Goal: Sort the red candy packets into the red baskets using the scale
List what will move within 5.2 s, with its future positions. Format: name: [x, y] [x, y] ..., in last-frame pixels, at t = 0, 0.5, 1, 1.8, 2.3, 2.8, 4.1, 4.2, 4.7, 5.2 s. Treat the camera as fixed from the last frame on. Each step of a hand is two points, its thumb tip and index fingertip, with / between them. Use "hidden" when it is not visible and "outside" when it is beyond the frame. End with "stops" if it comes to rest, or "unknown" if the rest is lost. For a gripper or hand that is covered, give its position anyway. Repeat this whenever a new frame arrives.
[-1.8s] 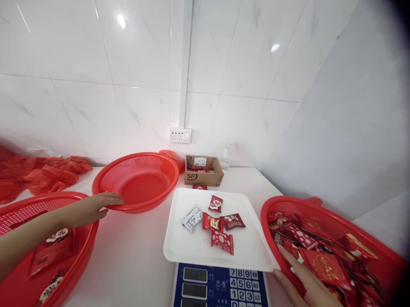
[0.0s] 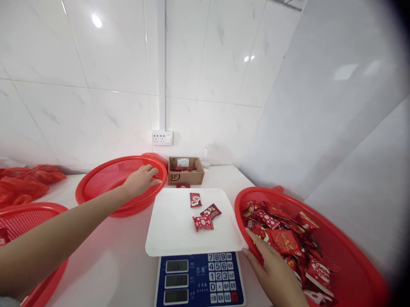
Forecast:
dark red candy packet with white label: [195, 200] [197, 197] hidden hidden hidden [134, 188] stops
red candy packet with white dots: [203, 223] [213, 220] [218, 216] hidden hidden [145, 190] stops
red and gold candy packet: [163, 197] [141, 177] [141, 177] hidden hidden hidden hidden hidden hidden hidden
red candy packet with round emblem: hidden hidden hidden hidden hidden hidden [201, 214] [201, 213] [190, 231] [190, 231]
red candy packet with white edges: hidden hidden hidden hidden hidden hidden hidden hidden [209, 211] [198, 213]
left hand: [162, 180]/[159, 179] [222, 234]/[219, 207] [217, 222]/[219, 214] [159, 193]/[159, 188] unknown
right hand: [247, 247]/[246, 232] [246, 246]/[245, 231] [247, 247]/[245, 232] [247, 248]/[244, 230] [280, 268]/[269, 258] [292, 261]/[291, 248] [195, 212]/[199, 196] [195, 212]/[199, 195] [203, 216]/[202, 197] [200, 225]/[193, 213]

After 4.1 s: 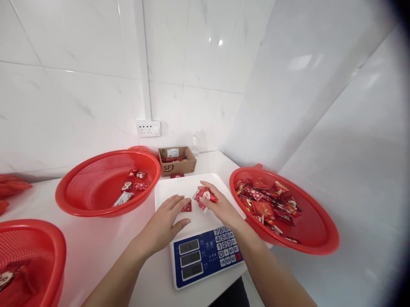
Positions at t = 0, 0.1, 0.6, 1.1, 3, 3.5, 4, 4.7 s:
small red patterned candy packet: [186, 206] [186, 205] [182, 205] [179, 205] [180, 203] [176, 205] hidden hidden
red candy packet with round emblem: [205, 198] [205, 197] [197, 216] stops
red candy packet with white edges: hidden hidden [209, 195] [199, 198] stops
red candy packet with yellow print: hidden hidden hidden hidden hidden [193, 199] [185, 208] [185, 208]
left hand: [188, 218]/[191, 200] [187, 220]/[190, 202] [185, 223]/[190, 207] [180, 214]/[185, 213] [181, 222]/[187, 208] [180, 225]/[182, 209] [186, 229]/[187, 207] [186, 230]/[188, 208]
right hand: [201, 197]/[200, 182] [200, 198]/[200, 182] [207, 200]/[203, 183] [206, 208]/[197, 198] unknown

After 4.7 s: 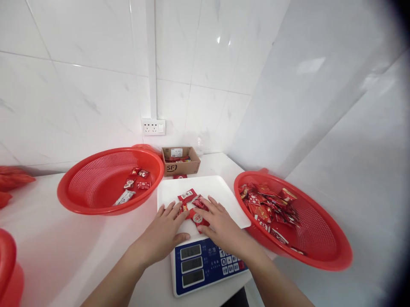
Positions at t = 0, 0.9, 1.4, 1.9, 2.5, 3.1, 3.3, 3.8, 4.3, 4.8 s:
left hand: [189, 234]/[191, 211] [176, 212]/[185, 206] [191, 210]/[188, 202] [185, 211]/[184, 204] [185, 214]/[184, 207] stops
right hand: [199, 226]/[192, 209] [266, 230]/[260, 221] [271, 231]/[260, 225] unknown

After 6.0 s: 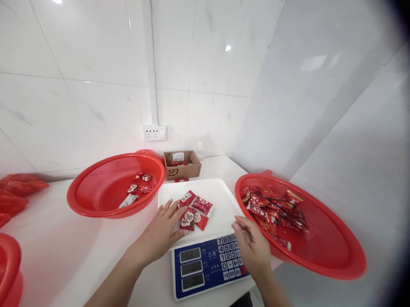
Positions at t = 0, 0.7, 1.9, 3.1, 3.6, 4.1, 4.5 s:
red plastic basket: [6, 271] [6, 271] [6, 271] hidden hidden [122, 215] [117, 219]
red plastic basket: [117, 184] [117, 184] [119, 198] hidden hidden hidden hidden
left hand: [188, 230]/[187, 208] [197, 234]/[191, 209] [144, 208]/[142, 198] unknown
right hand: [236, 224]/[234, 221] [244, 235]/[238, 233] [247, 242]/[241, 236] stops

